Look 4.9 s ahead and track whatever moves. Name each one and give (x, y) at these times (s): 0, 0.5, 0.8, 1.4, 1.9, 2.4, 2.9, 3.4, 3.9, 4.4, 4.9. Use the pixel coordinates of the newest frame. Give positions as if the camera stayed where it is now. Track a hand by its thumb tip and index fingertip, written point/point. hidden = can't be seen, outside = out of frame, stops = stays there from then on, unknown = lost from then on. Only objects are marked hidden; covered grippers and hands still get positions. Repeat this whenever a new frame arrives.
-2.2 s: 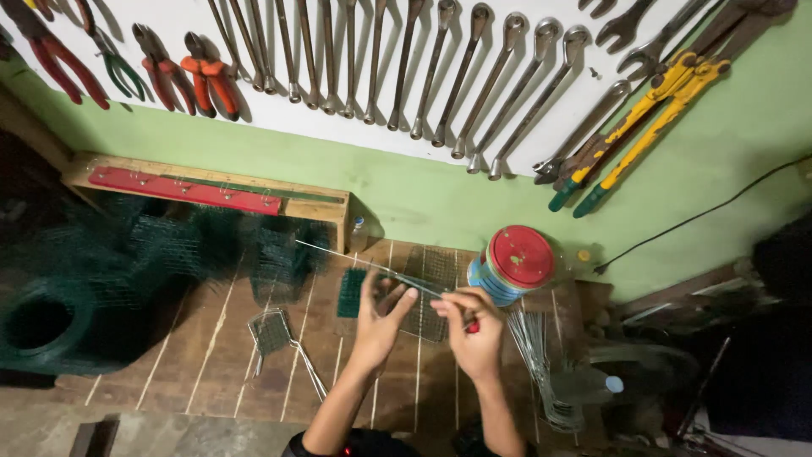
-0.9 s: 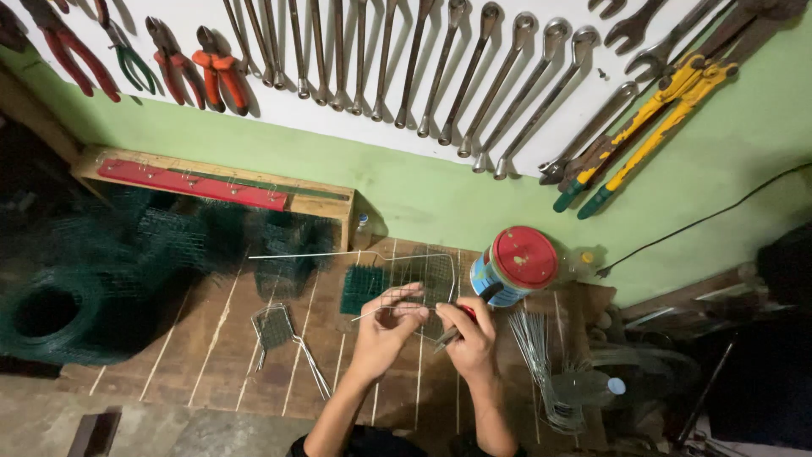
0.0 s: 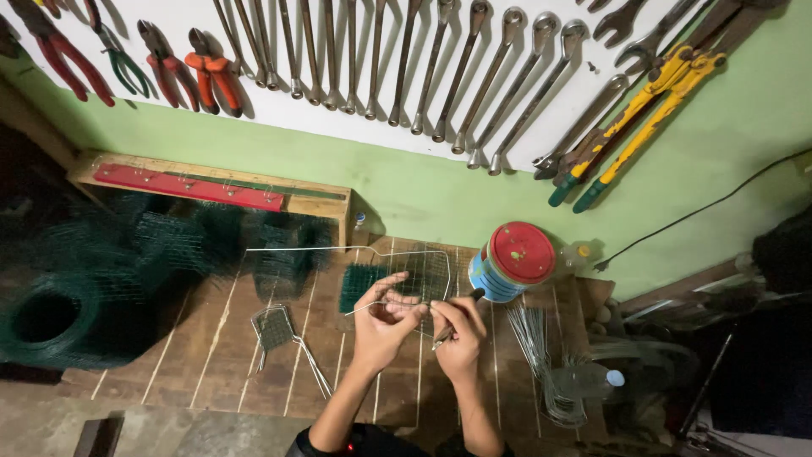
bent wire frame with mesh square: (411, 277) (415, 278) (414, 280) (405, 274) (406, 275) (411, 295) (410, 279) (412, 281) (405, 279) (401, 290) (400, 278)
red and black handled pliers: (455, 320) (462, 316) (457, 320) (433, 328) (434, 324) (427, 335) (453, 307) (452, 307) (440, 312) (434, 315) (441, 313)
left hand: (421, 309)/(406, 275) (423, 311)/(416, 285) (423, 313)/(418, 297) (418, 302)/(409, 288) (422, 301)/(409, 296) (421, 302)/(413, 307) (418, 306)/(409, 299) (421, 309)/(413, 301) (421, 308)/(405, 307) (418, 310)/(400, 312) (414, 306)/(402, 299)
right hand: (433, 309)/(437, 301) (433, 312)/(452, 291) (435, 313)/(436, 310) (438, 315)/(424, 313) (436, 310)/(430, 301) (437, 305)/(422, 331) (431, 314)/(444, 291) (433, 315)/(443, 293) (431, 304)/(435, 306) (431, 307)/(425, 302) (432, 313)/(435, 309)

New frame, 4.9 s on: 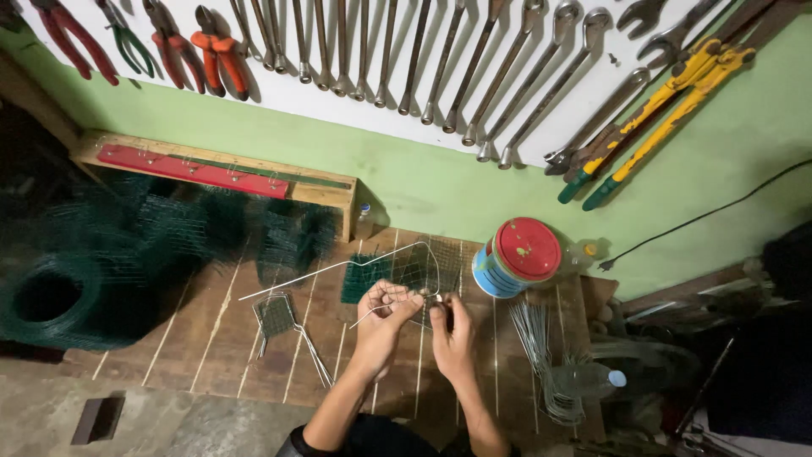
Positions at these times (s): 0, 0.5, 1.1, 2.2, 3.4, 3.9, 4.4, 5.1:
bent wire frame with mesh square: (402, 270) (415, 275) (413, 288) (358, 240) (365, 240) (357, 246) (368, 267) (362, 268)
red and black handled pliers: (443, 306) (458, 306) (466, 295) (414, 292) (423, 290) (434, 291) (435, 297) (434, 298)
left hand: (416, 299)/(404, 292) (422, 305)/(412, 298) (388, 291)/(393, 276) (377, 265)/(378, 247) (391, 268)/(386, 246) (374, 272)/(362, 241) (341, 246)/(352, 246) (328, 251)/(334, 255)
right hand: (433, 306)/(436, 302) (438, 301)/(440, 297) (456, 274)/(446, 277) (412, 273)/(403, 267) (417, 269)/(414, 275) (437, 269)/(429, 268) stops

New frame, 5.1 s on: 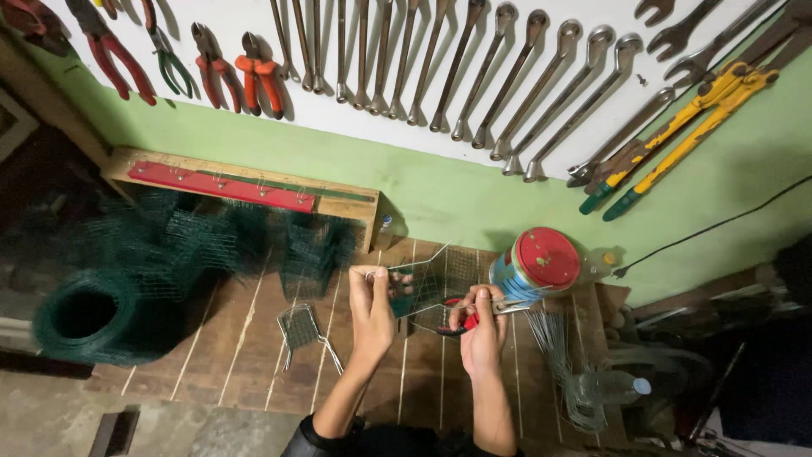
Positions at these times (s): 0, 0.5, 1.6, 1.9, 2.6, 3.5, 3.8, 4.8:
bent wire frame with mesh square: (411, 287) (409, 289) (395, 260) (384, 260) (400, 260) (444, 267) (454, 274) (464, 286)
red and black handled pliers: (480, 316) (483, 316) (459, 303) (453, 304) (469, 307) (511, 316) (518, 321) (513, 327)
left hand: (381, 271)/(385, 275) (376, 274)/(384, 277) (406, 289)/(410, 268) (401, 282)/(405, 267) (425, 287)/(422, 266) (473, 302)/(467, 279) (481, 308)/(475, 284) (495, 311)/(496, 296)
right hand: (484, 292)/(474, 291) (484, 291)/(475, 290) (444, 288)/(450, 285) (441, 286)/(449, 288) (462, 290)/(471, 289) (483, 309)/(484, 298) (493, 309)/(492, 300) (501, 311)/(501, 308)

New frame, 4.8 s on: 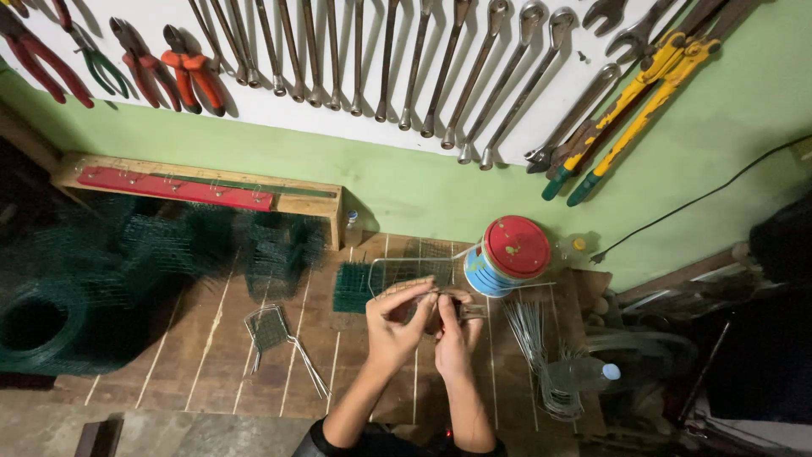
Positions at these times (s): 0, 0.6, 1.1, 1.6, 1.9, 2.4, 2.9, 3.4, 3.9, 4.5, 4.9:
bent wire frame with mesh square: (402, 275) (370, 262) (369, 261) (373, 278) (364, 269) (386, 276) (385, 276) (365, 279) (379, 273) (361, 261) (347, 251)
red and black handled pliers: (457, 315) (440, 296) (420, 304) (412, 316) (433, 295) (444, 286) (442, 286) (421, 306) (427, 284) (411, 276) (396, 283)
left hand: (430, 298)/(430, 283) (402, 283)/(395, 265) (402, 287)/(393, 268) (392, 291)/(389, 280) (395, 299)/(387, 277) (402, 305)/(401, 282) (402, 306)/(402, 282) (396, 302)/(390, 283) (384, 299)/(390, 278) (366, 293)/(373, 270) (365, 280)/(365, 259)
right hand: (445, 299)/(445, 296) (426, 297)/(423, 291) (417, 294)/(407, 285) (415, 296)/(403, 313) (408, 298)/(418, 272) (414, 305)/(420, 278) (415, 302)/(422, 278) (414, 299)/(411, 299) (402, 307)/(407, 277) (385, 302)/(396, 277) (376, 282)/(385, 277)

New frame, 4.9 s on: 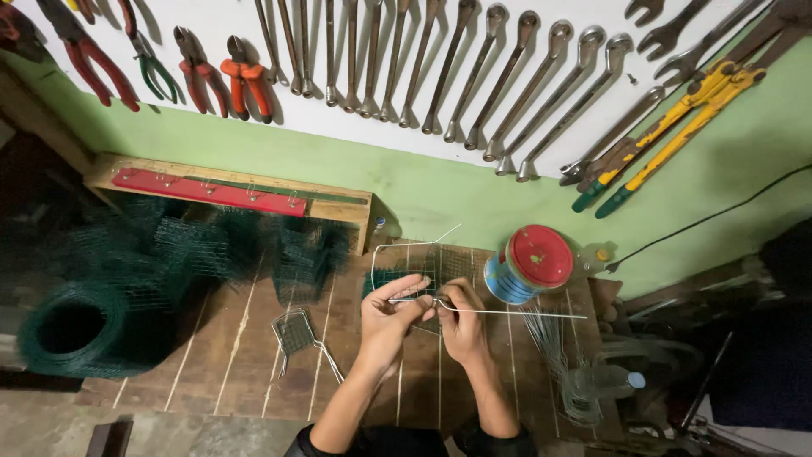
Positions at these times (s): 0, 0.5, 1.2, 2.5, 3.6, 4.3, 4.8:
bent wire frame with mesh square: (405, 269) (429, 277) (405, 268) (403, 270) (399, 270) (402, 274) (405, 274)
red and black handled pliers: (453, 302) (481, 291) (470, 312) (453, 330) (428, 324) (427, 327) (434, 317)
left hand: (425, 299)/(422, 277) (440, 306)/(443, 285) (422, 294)/(427, 275) (412, 304)/(404, 274) (411, 301)/(412, 273) (416, 306)/(417, 281) (415, 308)/(415, 280)
right hand: (434, 301)/(440, 295) (458, 315)/(466, 289) (453, 304)/(446, 294) (450, 311)/(442, 306) (432, 310)/(420, 315) (432, 311)/(414, 320) (425, 311)/(425, 305)

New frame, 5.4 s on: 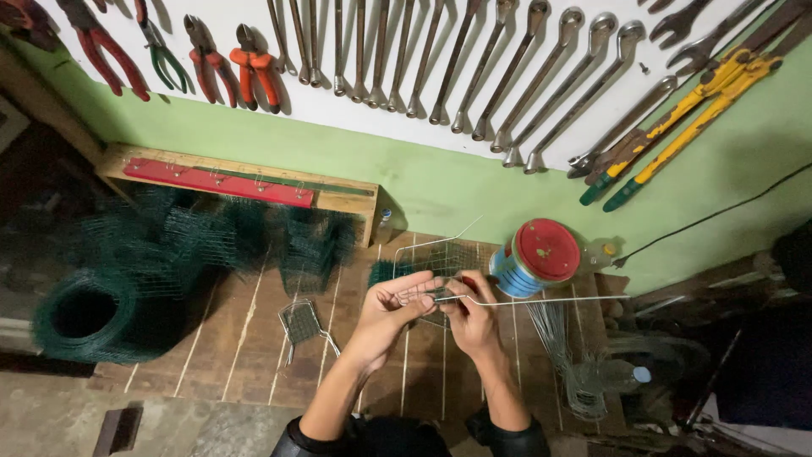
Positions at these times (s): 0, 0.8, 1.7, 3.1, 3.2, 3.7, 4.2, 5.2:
bent wire frame with mesh square: (425, 267) (408, 269) (428, 281) (441, 268) (432, 263) (438, 262) (435, 266) (427, 263)
red and black handled pliers: (458, 291) (437, 300) (458, 295) (460, 300) (458, 299) (459, 299) (455, 305) (430, 319)
left hand: (427, 299)/(432, 275) (420, 295)/(421, 275) (418, 307)/(429, 286) (406, 287)/(398, 281) (405, 288)/(397, 281) (415, 300)/(394, 261) (416, 296)/(408, 288) (415, 298)/(418, 276)
right hand: (438, 302)/(446, 279) (430, 296)/(424, 293) (432, 312)/(447, 294) (443, 286)/(436, 292) (439, 287)/(435, 297) (443, 286)/(439, 300) (438, 292)/(443, 309) (429, 310)/(422, 310)

